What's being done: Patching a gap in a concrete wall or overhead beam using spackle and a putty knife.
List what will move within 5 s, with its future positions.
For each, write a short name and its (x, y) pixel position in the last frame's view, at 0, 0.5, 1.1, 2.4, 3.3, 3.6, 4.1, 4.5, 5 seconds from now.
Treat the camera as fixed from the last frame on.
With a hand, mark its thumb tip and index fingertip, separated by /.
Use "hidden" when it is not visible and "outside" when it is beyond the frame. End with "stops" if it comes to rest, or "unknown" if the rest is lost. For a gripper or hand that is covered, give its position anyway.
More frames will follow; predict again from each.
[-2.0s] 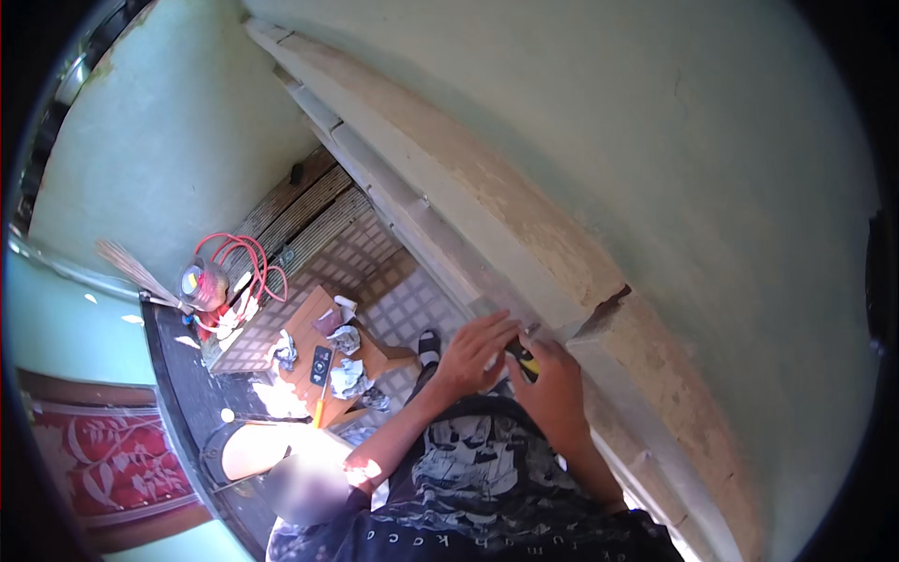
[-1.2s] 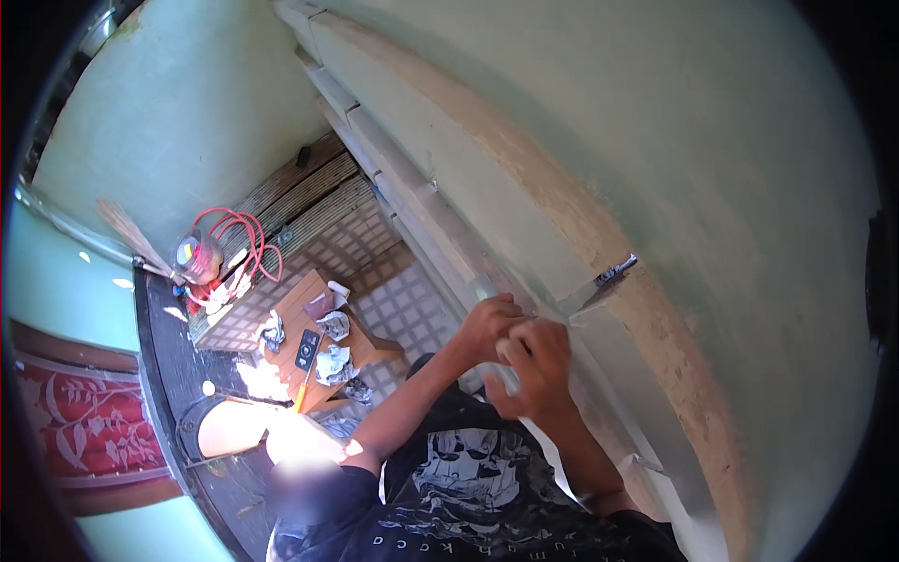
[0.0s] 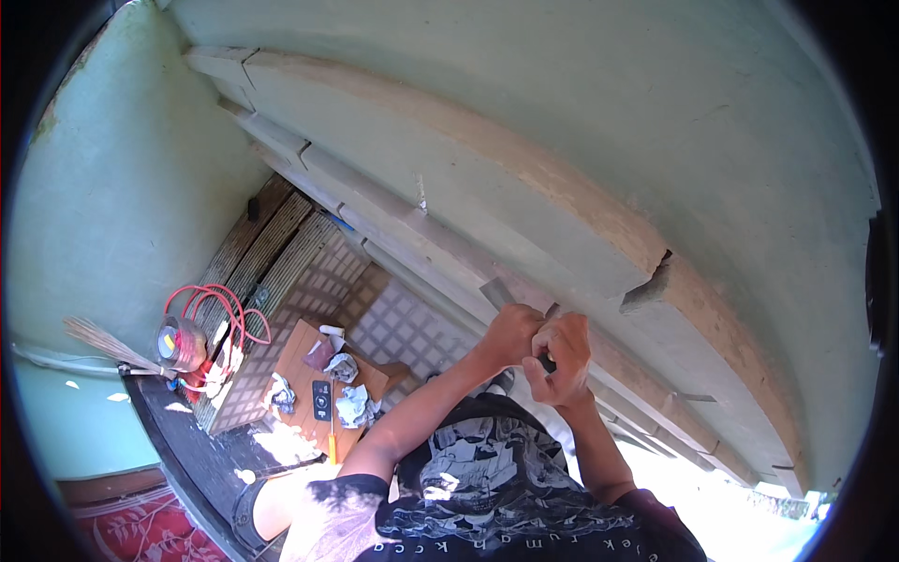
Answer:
putty knife with black and yellow handle: (523, 327) (520, 330) (487, 322) (348, 189) (353, 197) (351, 222) (333, 231) (348, 216) (358, 199)
left hand: (547, 350)/(534, 340) (543, 347)/(537, 341) (510, 333)/(500, 335) (332, 161)/(326, 180) (347, 171)/(342, 193) (325, 203)/(346, 201) (268, 251)/(277, 231) (318, 220)/(306, 202) (342, 164)/(326, 145)
right hand: (522, 358)/(543, 354) (504, 363)/(532, 341) (504, 382)/(531, 341) (503, 342)/(507, 326) (438, 295)/(440, 266) (355, 238)/(357, 198) (304, 237)/(302, 213) (315, 220)/(323, 204) (320, 199)/(328, 185)

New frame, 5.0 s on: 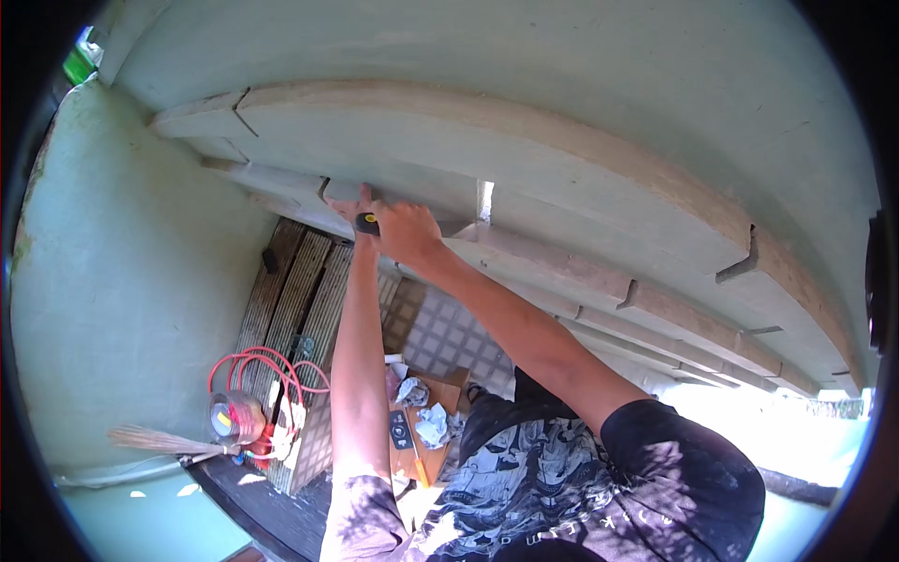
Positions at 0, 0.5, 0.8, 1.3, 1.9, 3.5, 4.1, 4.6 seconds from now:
putty knife with black and yellow handle: (407, 228) (390, 223) (388, 224) (411, 228) (432, 229) (416, 244) (405, 233) (400, 229)
left hand: (363, 194)/(338, 178) (366, 206)/(340, 200) (354, 207)/(329, 209) (345, 189)/(323, 205) (344, 191)/(322, 204) unknown
right hand: (365, 239)/(369, 221) (354, 222)/(356, 200) (356, 224)/(355, 201) (374, 226)/(379, 207) (391, 224)/(395, 208) (365, 243)/(372, 217) (354, 238)/(354, 211) (363, 233)/(362, 197)

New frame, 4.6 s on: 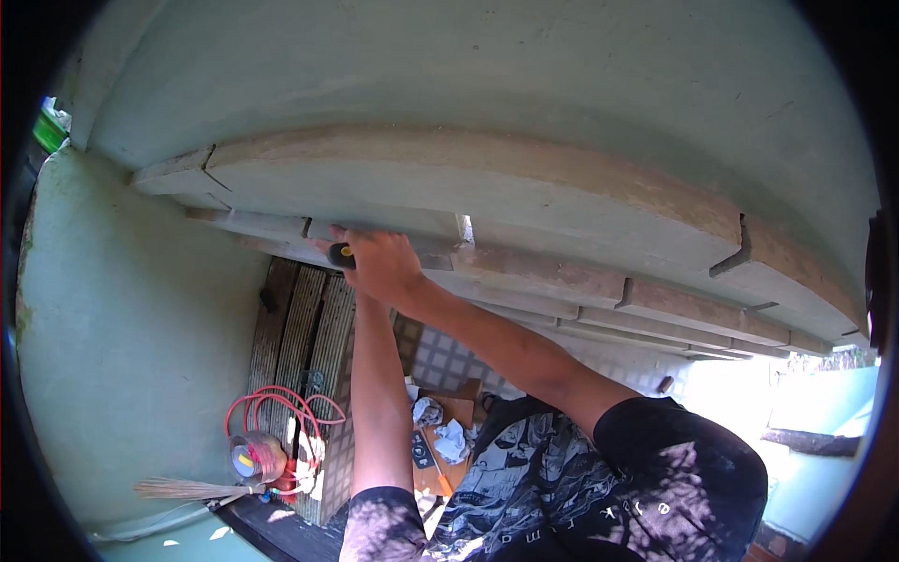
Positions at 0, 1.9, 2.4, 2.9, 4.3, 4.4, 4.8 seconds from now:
putty knife with black and yellow handle: (389, 259) (391, 271) (397, 281) (414, 277) (627, 398) (627, 394) (677, 353)
right hand: (353, 267)/(347, 231) (356, 294)/(348, 254) (355, 301)/(354, 280) (377, 295)/(378, 276) (615, 388)/(622, 399) (614, 386)/(622, 396) (656, 343)/(661, 350)

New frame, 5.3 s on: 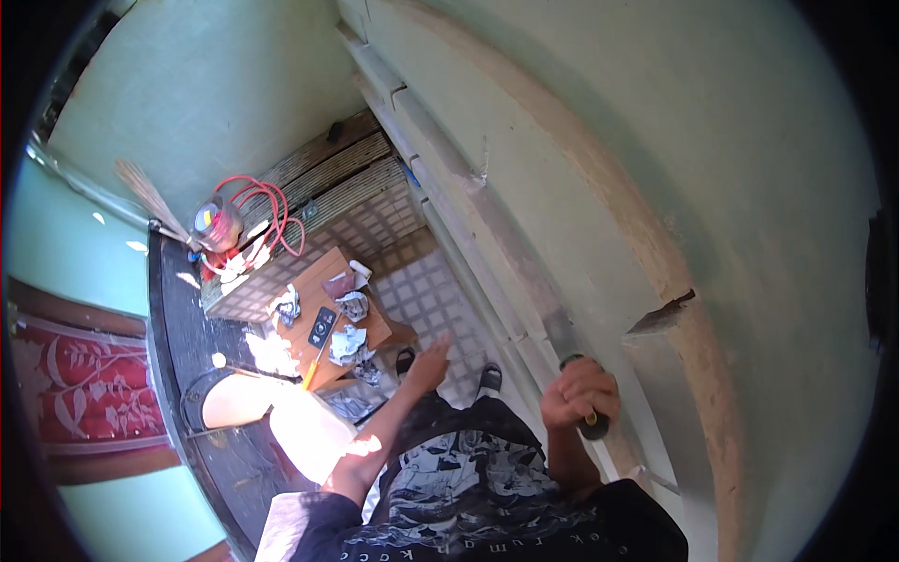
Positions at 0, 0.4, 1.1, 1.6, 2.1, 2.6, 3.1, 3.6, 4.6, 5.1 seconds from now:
putty knife with black and yellow handle: (579, 379) (561, 353) (558, 338) (550, 335) (542, 325) (536, 313) (541, 314) (540, 309) (539, 317) (534, 307)
left hand: (445, 364)/(445, 336) (432, 372)/(427, 352) (580, 372)/(578, 356) (565, 361)/(558, 346) (564, 355)/(557, 337) (563, 355)/(554, 340) (569, 339)/(558, 331) (563, 340)/(557, 331) (559, 344)/(558, 336) (559, 338)/(555, 326)
right hand: (569, 394)/(577, 399) (561, 355)/(568, 359) (578, 354)/(584, 370) (550, 352)/(570, 360) (541, 369)/(563, 363) (538, 397)/(567, 387) (541, 423)/(576, 390) (508, 376)/(558, 363) (523, 443)/(564, 399) (517, 385)/(548, 365)

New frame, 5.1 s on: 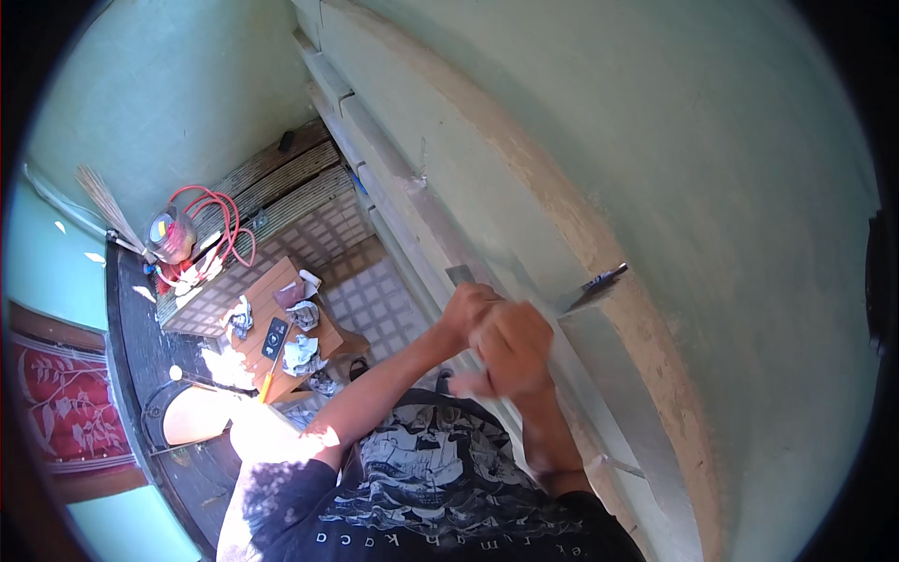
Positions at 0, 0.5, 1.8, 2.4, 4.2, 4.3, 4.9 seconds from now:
left hand: (502, 330)/(498, 319) (497, 326)/(495, 316) (508, 316)/(511, 297) (514, 317)/(514, 304) (502, 312)/(503, 302) stops
right hand: (453, 371)/(485, 350) (439, 396)/(486, 363) (456, 372)/(491, 335) (433, 346)/(489, 338) (463, 353)/(487, 361) (473, 376)/(495, 384) (451, 351)/(483, 352)

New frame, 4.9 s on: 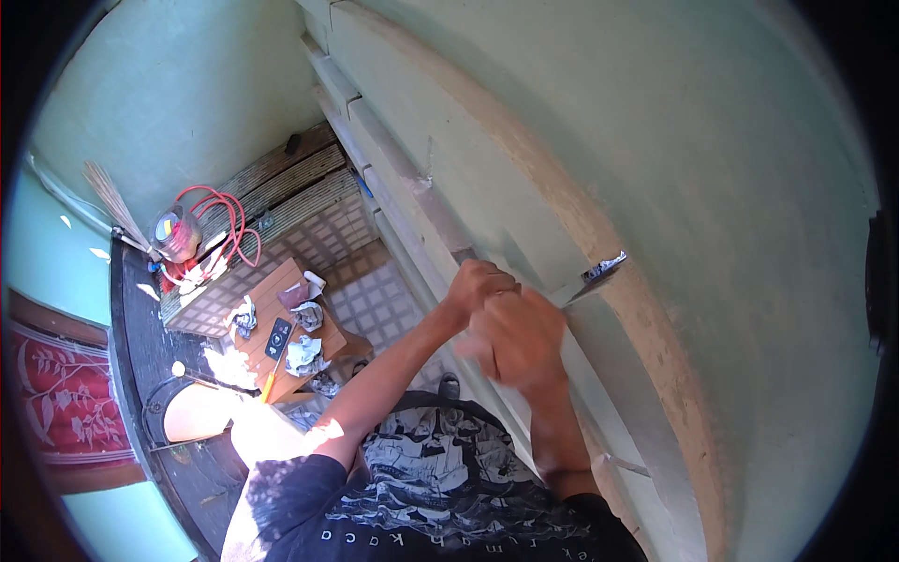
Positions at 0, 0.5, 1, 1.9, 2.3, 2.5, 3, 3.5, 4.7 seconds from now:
right hand: (456, 341)/(488, 344) (446, 393)/(448, 328) (451, 369)/(444, 306) (444, 345)/(435, 262) (450, 348)/(433, 265) (457, 379)/(433, 284) (464, 377)/(441, 305) (461, 348)/(442, 275) (457, 341)/(446, 260)

